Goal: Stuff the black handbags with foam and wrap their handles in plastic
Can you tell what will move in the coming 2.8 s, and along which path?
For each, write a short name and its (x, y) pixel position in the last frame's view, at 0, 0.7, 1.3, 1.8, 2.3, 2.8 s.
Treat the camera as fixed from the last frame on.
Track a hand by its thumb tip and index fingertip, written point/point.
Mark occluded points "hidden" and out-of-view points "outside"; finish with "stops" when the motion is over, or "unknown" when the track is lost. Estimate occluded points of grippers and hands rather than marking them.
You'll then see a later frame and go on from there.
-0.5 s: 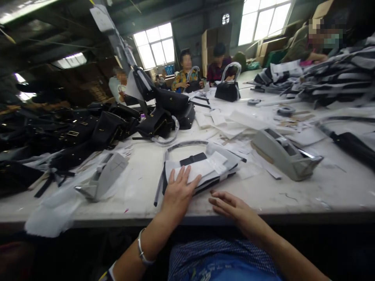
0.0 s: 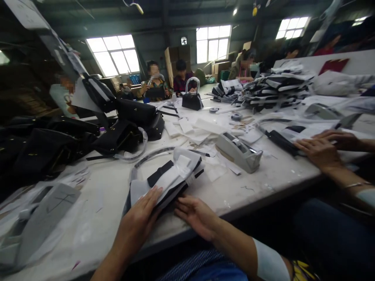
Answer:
black handbag with white foam wrapping: (167, 180) (165, 178) (161, 173) (162, 171) (159, 171) (163, 165)
clear plastic strip: (216, 170) (216, 170) (209, 168) (215, 215) (201, 195) (206, 223)
left hand: (158, 209)/(162, 190) (158, 210)/(154, 191) (150, 204)/(144, 186) (149, 204)/(142, 187) (148, 205)/(140, 189) (151, 198)/(144, 181)
right hand: (178, 203)/(175, 194) (168, 204)/(163, 193) (214, 181)/(206, 181) (212, 177)/(209, 177) (182, 161)/(181, 159) (183, 207)/(180, 186)

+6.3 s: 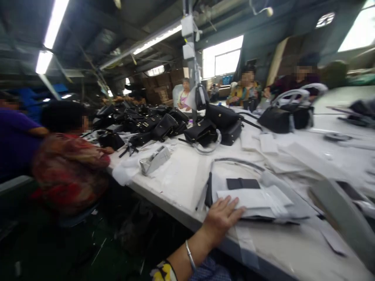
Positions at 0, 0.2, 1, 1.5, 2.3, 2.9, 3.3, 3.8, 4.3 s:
black handbag with white foam wrapping: (255, 199) (253, 201) (238, 201) (243, 203) (252, 206) (248, 212) (247, 210) (247, 211) (254, 216)
clear plastic strip: (247, 246) (247, 246) (231, 198) (224, 178) (233, 201) (243, 223) (245, 228) (246, 231) (242, 227)
left hand: (236, 219)/(245, 211) (235, 218)/(246, 210) (241, 227)/(251, 220) (243, 227)/(252, 220) (234, 226)/(238, 216) (233, 227)/(245, 220) (233, 226)/(244, 219) (234, 226)/(244, 220) (231, 221)/(242, 216)

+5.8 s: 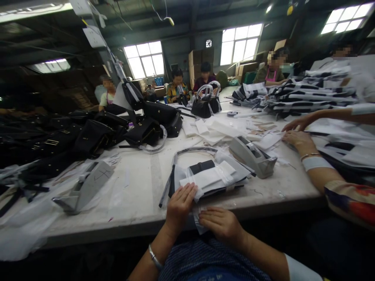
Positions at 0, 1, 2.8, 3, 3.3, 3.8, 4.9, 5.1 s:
clear plastic strip: (199, 219) (202, 221) hidden hidden (196, 205) (195, 191) (193, 184) (195, 184)

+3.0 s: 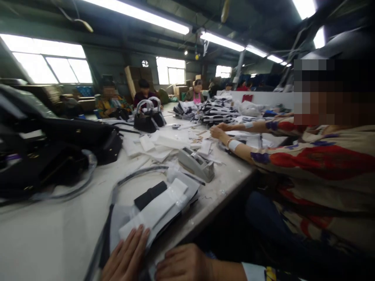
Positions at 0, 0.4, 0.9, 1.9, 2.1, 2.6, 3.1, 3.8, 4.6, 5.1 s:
black handbag with white foam wrapping: hidden (161, 204) (156, 205) (156, 209) (157, 205) (155, 207) (153, 209) (152, 209) (147, 214) (144, 213)
clear plastic strip: hidden (143, 267) (144, 235) (140, 227) (143, 225) (143, 226) (142, 226) (139, 228) (133, 233) (132, 231)
piece of clear tape: hidden hidden hidden hidden hidden (213, 158) (217, 165) (192, 196) (141, 222) (135, 211)
right hand: outside (151, 252)/(139, 260) (144, 224)/(143, 224) (201, 152)/(204, 155) (196, 153)/(198, 156) (214, 151)/(213, 158) (216, 169)/(215, 171) (199, 200)/(193, 202) (139, 224)/(141, 213) (130, 214)/(133, 205)

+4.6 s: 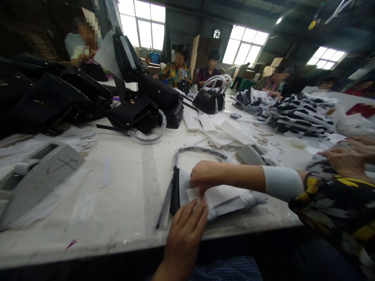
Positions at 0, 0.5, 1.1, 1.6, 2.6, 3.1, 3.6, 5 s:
black handbag with white foam wrapping: (216, 195) (214, 192) (218, 195) (220, 195) hidden hidden (239, 131) (254, 200)
piece of clear tape: (199, 195) (193, 181) (192, 180) hidden hidden hidden hidden hidden
coiled strap wrapped in plastic: hidden hidden hidden hidden hidden (204, 112) (237, 100) (240, 134)
right hand: (199, 196)/(200, 187) (191, 183)/(190, 175) (194, 189)/(186, 174) (199, 166)/(195, 166) (238, 104)/(232, 105) (204, 112)/(206, 111) (240, 99)/(236, 94) (236, 146)/(228, 140)

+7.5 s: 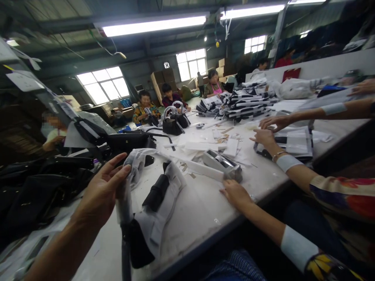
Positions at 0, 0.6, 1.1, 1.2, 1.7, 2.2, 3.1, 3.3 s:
black handbag with white foam wrapping: (155, 211) (159, 216) (153, 219) (152, 222) (152, 226) (155, 226) (160, 227) (160, 228)
coiled strap wrapped in plastic: (135, 167) (139, 175) (136, 176) (138, 177) (139, 181) (138, 180) (144, 179) (142, 176)
brown cardboard strip: hidden (218, 195) (181, 188) (166, 190) (153, 184) (150, 188) (151, 184) hidden
left hand: (133, 167)/(127, 154) (137, 179)/(132, 164) (131, 181)/(130, 167) (132, 181)/(131, 167) (136, 185)/(136, 168) (134, 184)/(132, 167) (144, 187)/(139, 164) (144, 186)/(132, 161)
right hand: (221, 188)/(220, 185) (224, 200)/(224, 198) (192, 194)/(190, 197) (178, 191)/(176, 195) (143, 187)/(143, 191) (152, 188)/(152, 193) (149, 181)/(148, 189) (142, 185)/(142, 192)

